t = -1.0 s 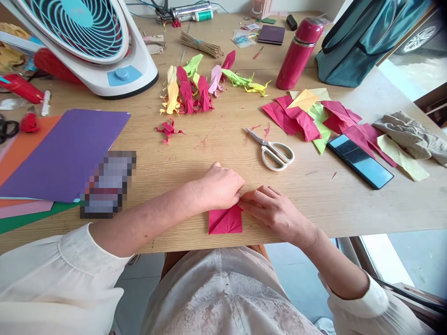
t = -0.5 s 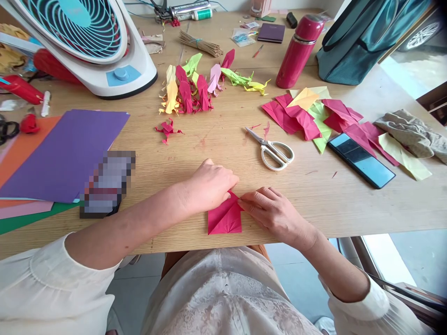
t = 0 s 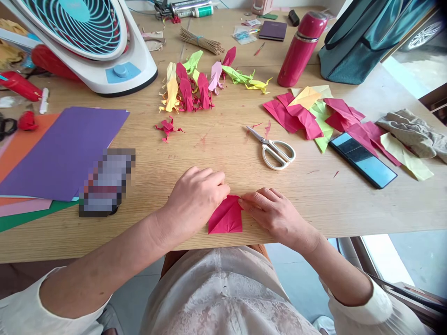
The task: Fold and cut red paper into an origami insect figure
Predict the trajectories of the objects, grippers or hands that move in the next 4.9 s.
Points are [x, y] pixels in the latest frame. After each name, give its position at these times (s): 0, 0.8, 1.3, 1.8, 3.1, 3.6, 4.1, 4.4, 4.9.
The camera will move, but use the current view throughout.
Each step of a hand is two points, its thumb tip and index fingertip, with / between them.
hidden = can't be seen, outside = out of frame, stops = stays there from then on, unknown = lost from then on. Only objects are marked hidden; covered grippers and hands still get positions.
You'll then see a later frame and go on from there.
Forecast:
left hand: [220, 192]/[217, 199] [220, 209]/[223, 213] [219, 219]/[226, 218] [222, 223]/[229, 220] [217, 228]/[227, 219] [215, 228]/[228, 216] [214, 229]/[228, 220] [214, 230]/[226, 221] [217, 236]/[234, 226]
right hand: [251, 210]/[240, 204] [252, 209]/[240, 204] [237, 214]/[237, 207] [244, 218]/[232, 214] [243, 215]/[229, 200] [239, 210]/[229, 197] stops

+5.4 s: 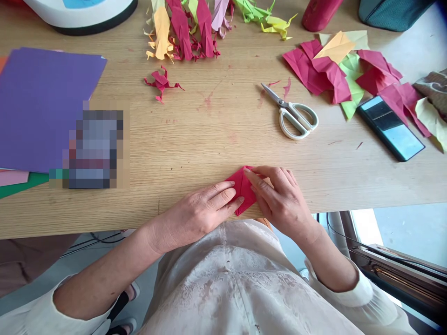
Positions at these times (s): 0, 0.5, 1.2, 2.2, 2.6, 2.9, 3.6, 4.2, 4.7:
left hand: [230, 211]/[246, 201] [229, 212]/[244, 200] [230, 212]/[245, 198] [228, 203]/[241, 196] [229, 202]/[241, 196] [228, 201]/[242, 196] [232, 197]/[238, 199] [232, 197]/[239, 198] [225, 197]/[242, 182]
right hand: [257, 190]/[243, 173] [257, 223]/[244, 219] [249, 223]/[238, 217] [250, 223]/[238, 214] [251, 222]/[238, 214] [249, 222]/[237, 214] [261, 223]/[246, 214] [250, 225]/[238, 212] [251, 223]/[236, 214]

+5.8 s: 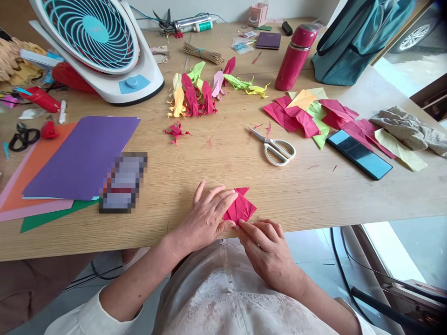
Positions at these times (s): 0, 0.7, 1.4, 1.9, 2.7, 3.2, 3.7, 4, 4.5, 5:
red folded origami paper: [240, 207] [237, 207] [241, 206] [237, 201] [251, 194] [248, 194] [249, 195] [244, 201] [243, 205] [239, 201]
left hand: [237, 223]/[238, 194] [225, 215]/[232, 187] [239, 201]/[234, 200] [245, 194]/[236, 183] [249, 193]/[242, 179] [250, 203]/[247, 202] [251, 206]/[248, 201] [244, 209]/[243, 205] [240, 211]/[240, 210] [240, 203]/[239, 200]
right hand: [247, 240]/[234, 229] [248, 238]/[235, 229] [248, 241]/[234, 229] [258, 222]/[256, 201] [245, 220]/[245, 230] [258, 209]/[254, 212] [253, 203]/[262, 218] [267, 197]/[270, 188] [258, 193]/[260, 203] [258, 193]/[257, 197]

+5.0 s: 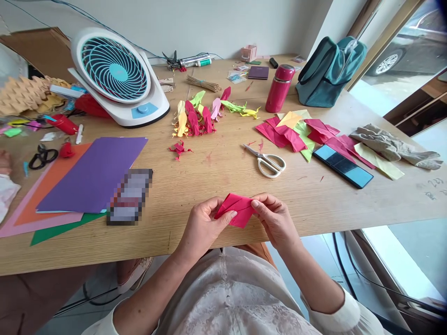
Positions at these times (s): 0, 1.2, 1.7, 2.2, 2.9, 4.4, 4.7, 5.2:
left hand: [236, 212]/[236, 209] [239, 208]/[230, 208] [239, 210]/[226, 218] [238, 209]/[227, 218] [239, 212]/[229, 221] [227, 207]/[224, 209] [227, 209]/[226, 210] [235, 221]/[237, 214]
right hand: [252, 202]/[252, 206] [254, 206]/[253, 210] [252, 205]/[251, 213] [249, 205]/[247, 207] [247, 206]/[247, 212] [240, 206]/[242, 216] [241, 204]/[245, 219] [238, 202]/[241, 211]

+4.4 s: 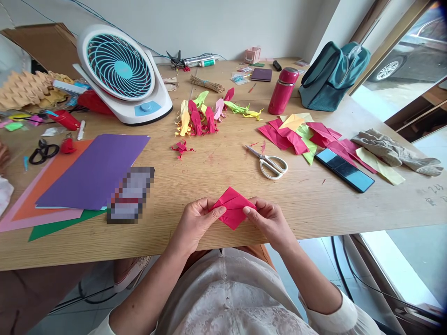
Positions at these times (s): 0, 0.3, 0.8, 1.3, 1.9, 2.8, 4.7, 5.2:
red folded origami paper: [233, 207] [233, 210] [235, 217] [234, 222] [235, 235] [240, 220] [241, 209] [239, 208]
left hand: [229, 207]/[227, 210] [229, 210]/[228, 210] [237, 222]/[238, 215] [235, 214]/[225, 223] [233, 212]/[220, 227] [225, 210]/[219, 227] unknown
right hand: [243, 207]/[244, 217] [244, 205]/[247, 220] [241, 202]/[244, 212] [237, 205]/[244, 219] [234, 209]/[240, 220] [245, 197]/[249, 206] [271, 214]/[263, 211] [249, 234]/[244, 221]

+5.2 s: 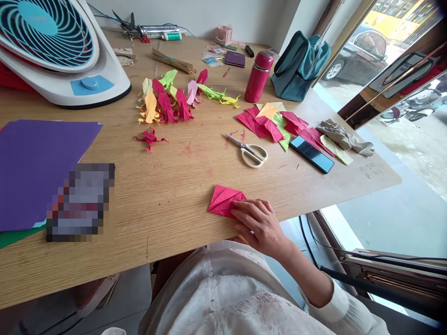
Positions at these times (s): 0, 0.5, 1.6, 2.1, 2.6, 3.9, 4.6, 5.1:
red folded origami paper: [226, 201] [233, 217] [227, 217] [225, 215] stops
right hand: [238, 225]/[232, 214] [236, 244]/[228, 226] [240, 232]/[236, 231] [237, 225]/[238, 229] [234, 221]/[239, 228] [233, 219]/[236, 223] stops

